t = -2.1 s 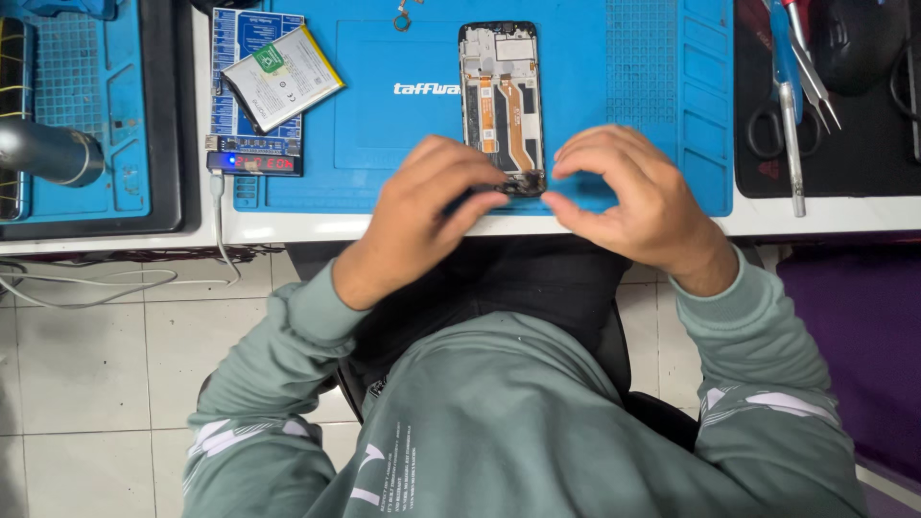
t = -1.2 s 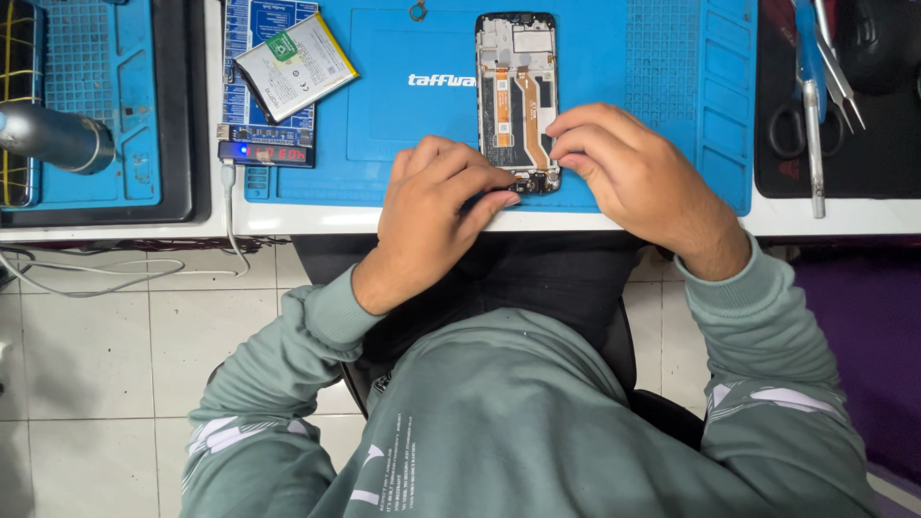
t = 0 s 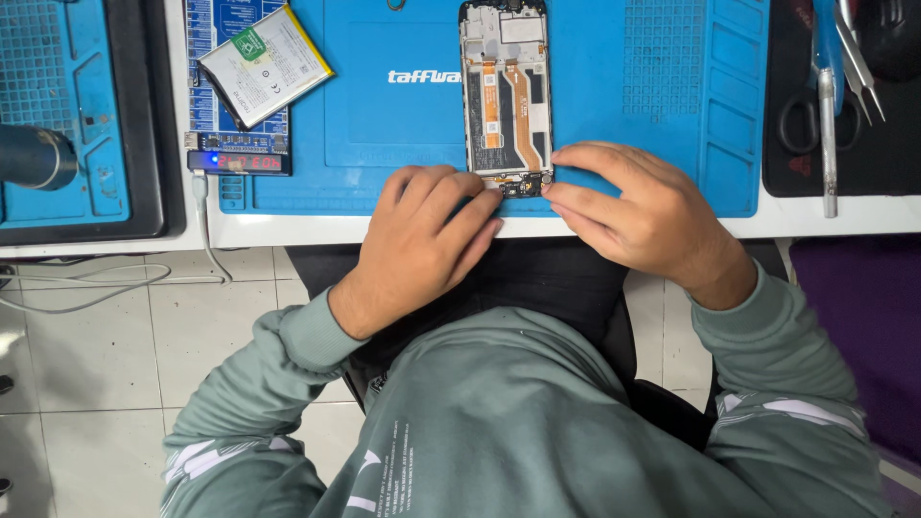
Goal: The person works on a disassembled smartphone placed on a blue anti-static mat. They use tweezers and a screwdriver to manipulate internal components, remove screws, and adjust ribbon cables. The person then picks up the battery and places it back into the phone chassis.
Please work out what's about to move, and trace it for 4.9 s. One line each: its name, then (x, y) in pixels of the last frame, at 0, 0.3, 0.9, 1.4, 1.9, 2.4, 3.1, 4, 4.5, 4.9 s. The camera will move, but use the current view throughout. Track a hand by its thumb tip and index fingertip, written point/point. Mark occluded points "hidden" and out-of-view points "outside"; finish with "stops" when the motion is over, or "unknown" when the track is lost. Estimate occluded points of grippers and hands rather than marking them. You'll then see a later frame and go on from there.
left hand: (494, 224)/(495, 192) (491, 228)/(500, 191) (487, 229)/(501, 187) (487, 229)/(501, 187) (489, 225)/(501, 188) (504, 208)/(503, 181) (512, 206)/(510, 182) (509, 204)/(506, 180) (510, 204)/(506, 183) (502, 218)/(506, 183)
right hand: (555, 207)/(550, 191) (557, 207)/(549, 191) (553, 206)/(544, 190) (565, 195)/(558, 181) (560, 198)/(555, 186) (562, 195)/(568, 179) (562, 198)/(562, 183) (562, 201)/(558, 187) stops

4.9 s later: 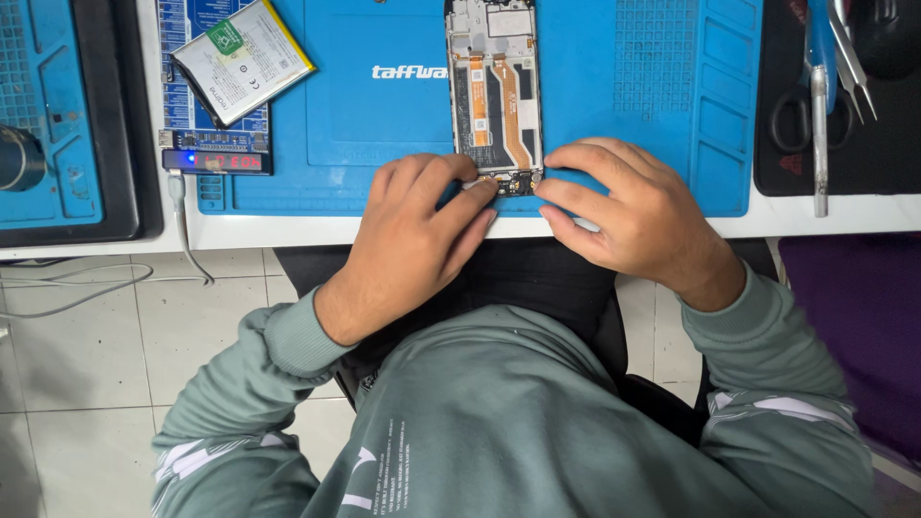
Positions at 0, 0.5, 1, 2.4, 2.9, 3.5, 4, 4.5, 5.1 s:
long metal tweezers: (849, 68) hidden hidden hidden (681, 40) (675, 54) (673, 49) (675, 43) (676, 39)
left hand: (489, 220)/(493, 185) (482, 224)/(499, 185) (429, 176)/(453, 156) (448, 199)/(472, 168) (491, 207)/(508, 161) (490, 202)/(509, 159) (494, 200)/(510, 161) stops
right hand: (545, 208)/(543, 191) (770, 85)/(775, 73) (858, 61)/(872, 15) outside (581, 119)/(589, 103) (573, 108)/(580, 93) (567, 109)/(575, 95) stops

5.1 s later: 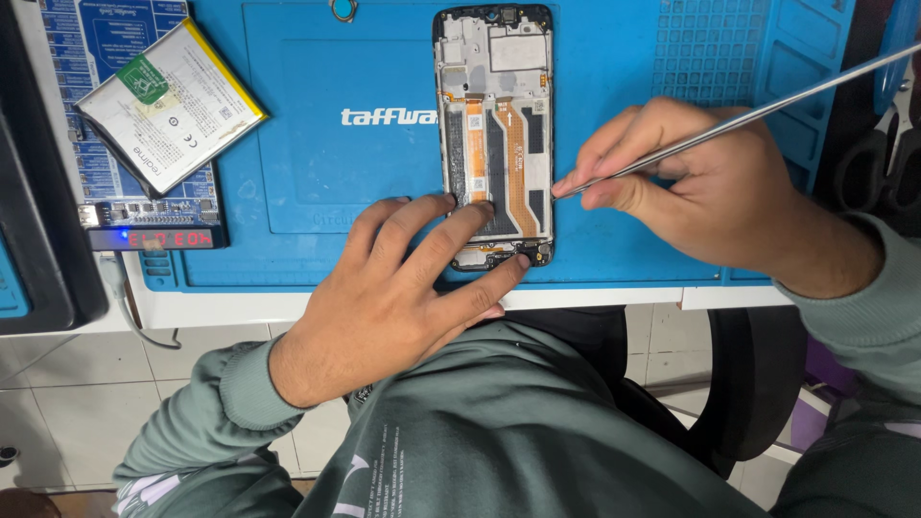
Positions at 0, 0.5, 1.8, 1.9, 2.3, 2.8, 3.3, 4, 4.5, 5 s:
long metal tweezers: (745, 119) (748, 120) (745, 162) (744, 164) (747, 206) (734, 201) (724, 208) (721, 250) (677, 235) (594, 155)
left hand: (501, 310)/(521, 263) (504, 310)/(514, 258) (525, 305)/(540, 244) (526, 305)/(541, 244) (512, 296)/(528, 238) (493, 306)/(491, 283) (495, 307)/(494, 282) (493, 312)/(495, 272) (471, 314)/(478, 289) (457, 303)/(462, 280)
right hand: (589, 191)/(603, 177) (583, 198)/(599, 182) (578, 218)/(597, 200) (578, 218)/(597, 200) (569, 242)/(592, 225) (573, 252)/(589, 239) (567, 262)/(585, 243) (555, 278)/(579, 251) (532, 281)/(543, 261) (520, 261)/(515, 245)

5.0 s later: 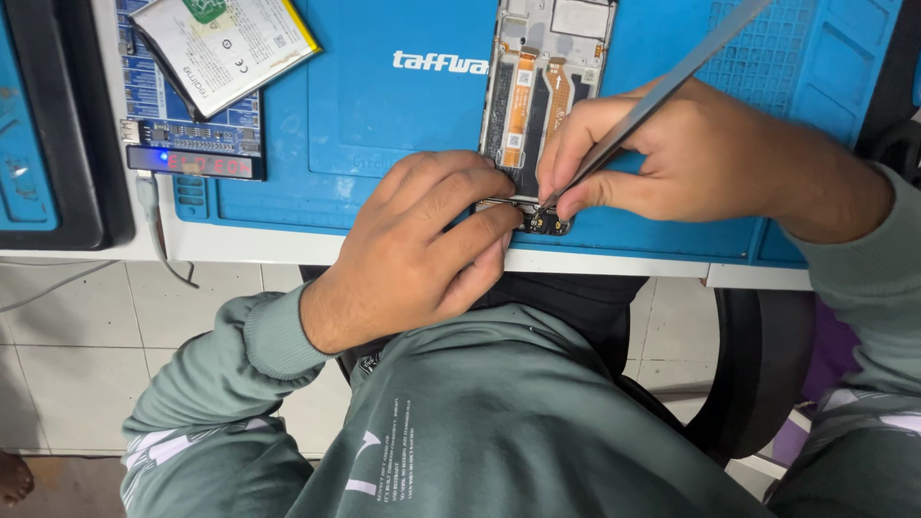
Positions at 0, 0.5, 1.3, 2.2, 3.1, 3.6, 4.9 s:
long metal tweezers: (665, 89) (653, 95) (664, 93) (736, 104) (760, 126) stops
left hand: (501, 242)/(512, 217) (514, 250)/(528, 222) (511, 264)/(535, 219) (506, 271)/(532, 223) (505, 271)/(530, 224) (502, 273)/(531, 223) (477, 253)/(513, 226)
right hand: (567, 207)/(563, 190) (564, 198)/(568, 189) (566, 195)/(571, 182) (721, 162)/(766, 118) (579, 241)/(578, 226) (580, 233)/(573, 202) (557, 255)/(558, 240)

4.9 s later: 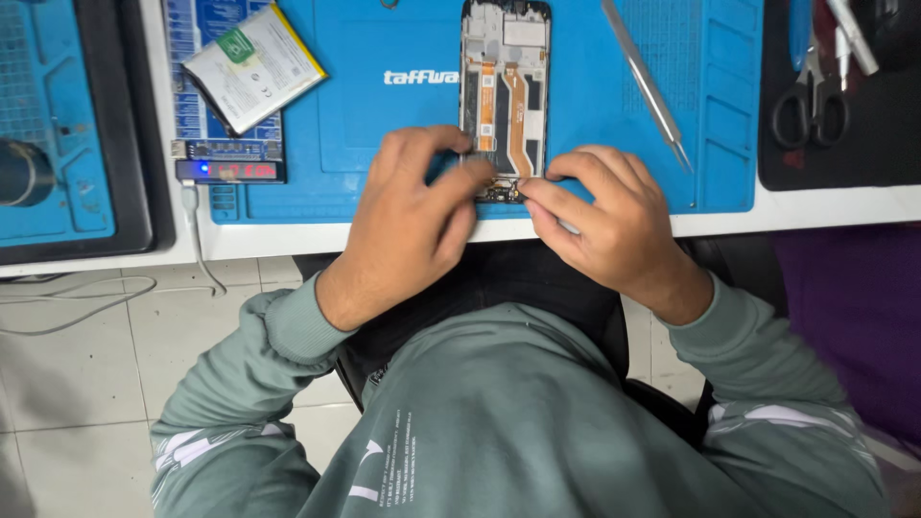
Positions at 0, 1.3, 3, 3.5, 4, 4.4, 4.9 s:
left hand: (465, 202)/(490, 169) (416, 189)/(444, 155) (463, 196)/(455, 169) (469, 201)/(477, 175) (408, 159)/(414, 144) (429, 185)/(445, 166) (457, 228)/(474, 194)
right hand: (531, 201)/(528, 182) outside unknown

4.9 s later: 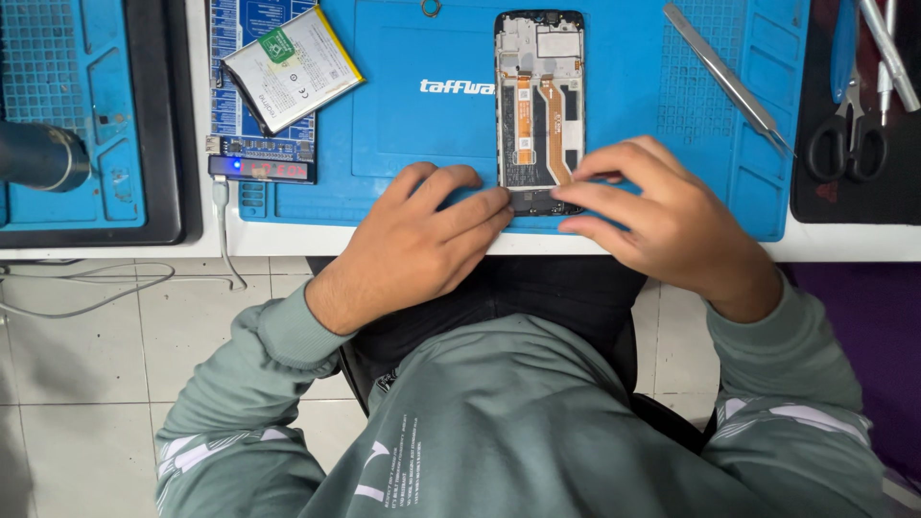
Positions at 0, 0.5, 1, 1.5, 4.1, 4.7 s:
black plastic speaker cover: (538, 201) (548, 194) (563, 191) (567, 199) (565, 232) (565, 232)
silver screwdriver with red cap: (885, 65) (885, 65) (885, 65) (885, 65) outside (706, 158)
left hand: (488, 242)/(507, 210) (508, 240)/(525, 204) (517, 236)/(540, 190) (526, 241)/(548, 201) outside (530, 184)/(544, 201)
right hand: (566, 236)/(562, 199) (583, 224)/(583, 205) (596, 211)/(598, 194) (597, 218)/(598, 203) (825, 102)/outside (611, 178)/(852, 62)

